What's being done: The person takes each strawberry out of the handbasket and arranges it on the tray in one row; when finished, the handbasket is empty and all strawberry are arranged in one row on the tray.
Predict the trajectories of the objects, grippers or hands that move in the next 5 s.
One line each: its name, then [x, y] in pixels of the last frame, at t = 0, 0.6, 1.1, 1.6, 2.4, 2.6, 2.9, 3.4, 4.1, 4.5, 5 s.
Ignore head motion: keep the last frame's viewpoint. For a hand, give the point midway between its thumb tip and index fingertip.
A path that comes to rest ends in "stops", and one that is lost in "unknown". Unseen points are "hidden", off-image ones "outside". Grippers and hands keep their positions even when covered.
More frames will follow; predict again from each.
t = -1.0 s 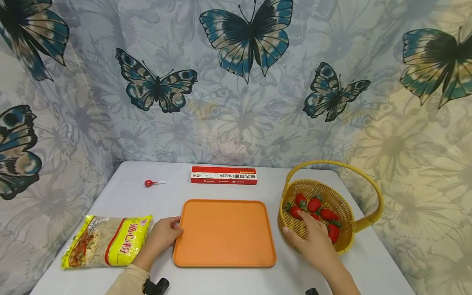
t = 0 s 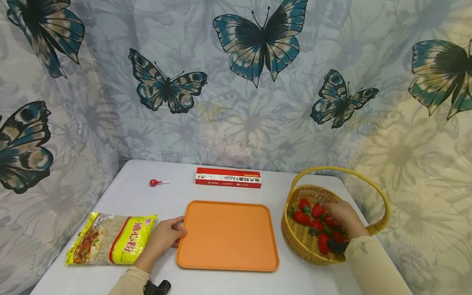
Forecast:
red strawberry: [318, 211] [315, 209] [314, 209] [313, 210] [202, 221] [198, 221] [195, 219] stops
right hand: [333, 204] [323, 212] [321, 209] [320, 208] [209, 219] [205, 219] [202, 218] [199, 217] [198, 216] [234, 205] [312, 199]

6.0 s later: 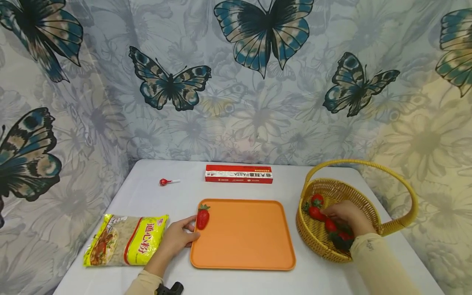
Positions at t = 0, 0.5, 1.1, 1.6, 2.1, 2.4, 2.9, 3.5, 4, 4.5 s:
red strawberry: [330, 225] [324, 227] [314, 231] [315, 228] [325, 222] [307, 213] [236, 214] [218, 217] stops
right hand: [332, 213] [336, 226] [320, 228] [321, 228] [332, 221] [315, 211] [245, 215] [225, 216] [222, 216] [251, 213]

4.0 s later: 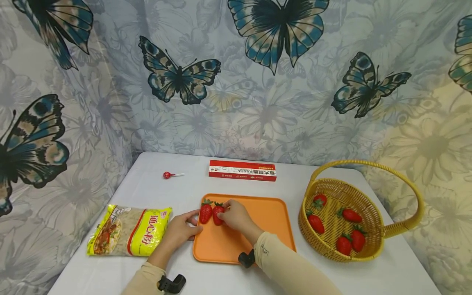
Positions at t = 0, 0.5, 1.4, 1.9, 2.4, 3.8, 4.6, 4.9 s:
red strawberry: [319, 201] [319, 201] [319, 201] [312, 198] [320, 198] [258, 213] [231, 215] [230, 214]
right hand: [226, 213] [256, 211] [335, 205] [321, 199] [326, 200] [264, 209] [239, 211] [238, 211]

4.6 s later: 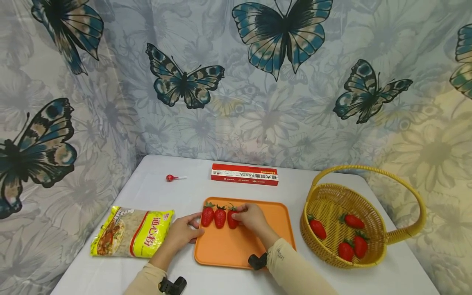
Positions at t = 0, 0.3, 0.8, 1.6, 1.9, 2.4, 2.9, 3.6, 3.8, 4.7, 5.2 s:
red strawberry: [317, 228] [317, 228] [317, 228] [317, 228] [317, 228] [315, 226] [314, 224] [323, 212] [301, 210] [251, 218] [243, 216]
right hand: [241, 214] [239, 214] [243, 213] [342, 218] [339, 226] [324, 230] [319, 227] [333, 210] [312, 209] [260, 217] [252, 215]

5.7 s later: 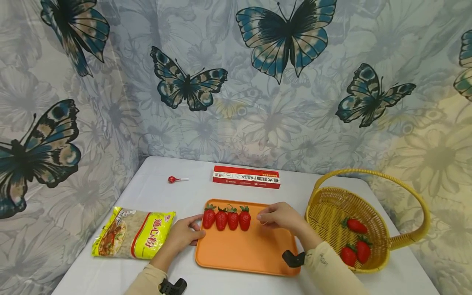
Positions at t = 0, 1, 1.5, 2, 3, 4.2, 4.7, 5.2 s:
red strawberry: [356, 226] [356, 226] hidden hidden [332, 211] [260, 220] [257, 220] [256, 220]

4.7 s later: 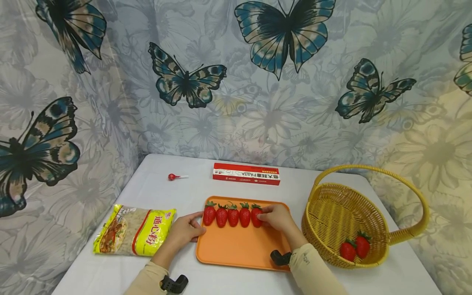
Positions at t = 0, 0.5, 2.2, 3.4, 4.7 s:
red strawberry: [362, 246] [362, 246] [339, 235] [273, 214] [268, 217]
right hand: [266, 216] [282, 213] [351, 232] [283, 211] [295, 210]

